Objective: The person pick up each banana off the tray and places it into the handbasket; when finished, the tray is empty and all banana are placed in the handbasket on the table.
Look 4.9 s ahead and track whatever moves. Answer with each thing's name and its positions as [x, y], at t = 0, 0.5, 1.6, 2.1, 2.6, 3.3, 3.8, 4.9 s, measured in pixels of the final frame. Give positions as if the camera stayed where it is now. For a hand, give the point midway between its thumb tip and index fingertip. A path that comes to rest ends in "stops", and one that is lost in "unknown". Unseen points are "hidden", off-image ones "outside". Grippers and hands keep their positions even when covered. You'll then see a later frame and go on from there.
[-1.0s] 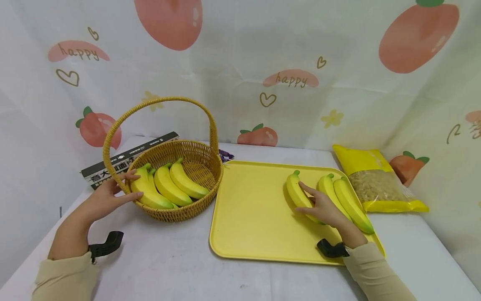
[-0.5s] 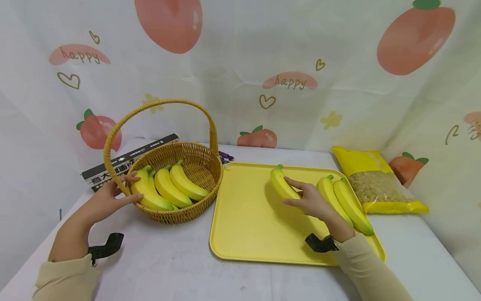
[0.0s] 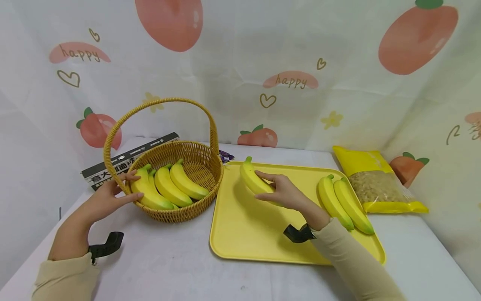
yellow banana: [257, 182] [228, 181] [175, 176] [171, 175] [163, 185] stops
right hand: [253, 185] [226, 185] [164, 170] [159, 171] [156, 179] [160, 171] [194, 167] [298, 188]

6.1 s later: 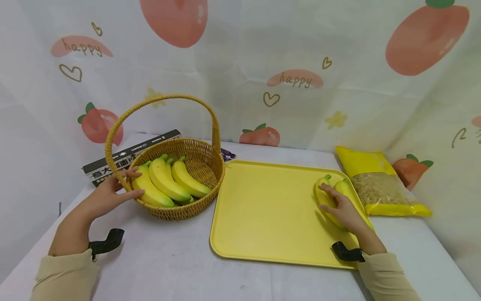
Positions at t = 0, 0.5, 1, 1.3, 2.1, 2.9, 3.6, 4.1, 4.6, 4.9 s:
yellow banana: [325, 201] [321, 203] [310, 196] [306, 192] [249, 178] [198, 165] [181, 173] stops
right hand: [318, 197] [317, 200] [310, 200] [304, 196] [249, 183] [197, 169] [175, 172] [176, 173] [177, 170] [195, 165]

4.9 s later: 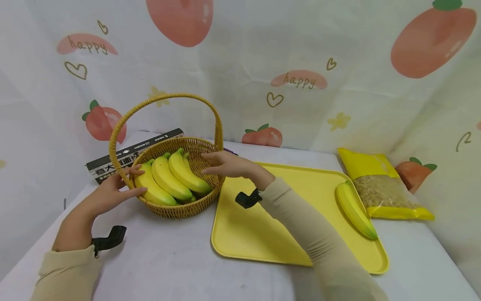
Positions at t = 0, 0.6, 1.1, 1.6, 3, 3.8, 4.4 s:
yellow banana: [353, 211] [353, 211] [353, 211] [353, 211] [352, 211] [341, 205] [298, 186]
right hand: [198, 164] [270, 172] [319, 181] [360, 189] [351, 206] [340, 205] [296, 187]

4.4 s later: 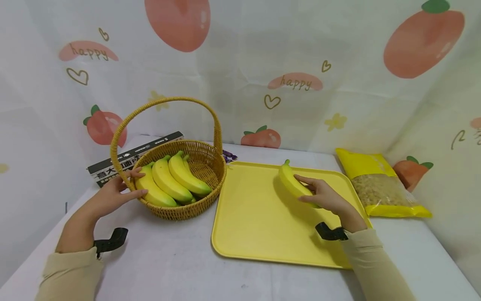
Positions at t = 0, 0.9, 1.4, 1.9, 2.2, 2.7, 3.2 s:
yellow banana: [295, 186] [233, 171] [215, 169] [200, 162] [198, 168] stops
right hand: [294, 187] [232, 172] [215, 171] [192, 160] [190, 163] stops

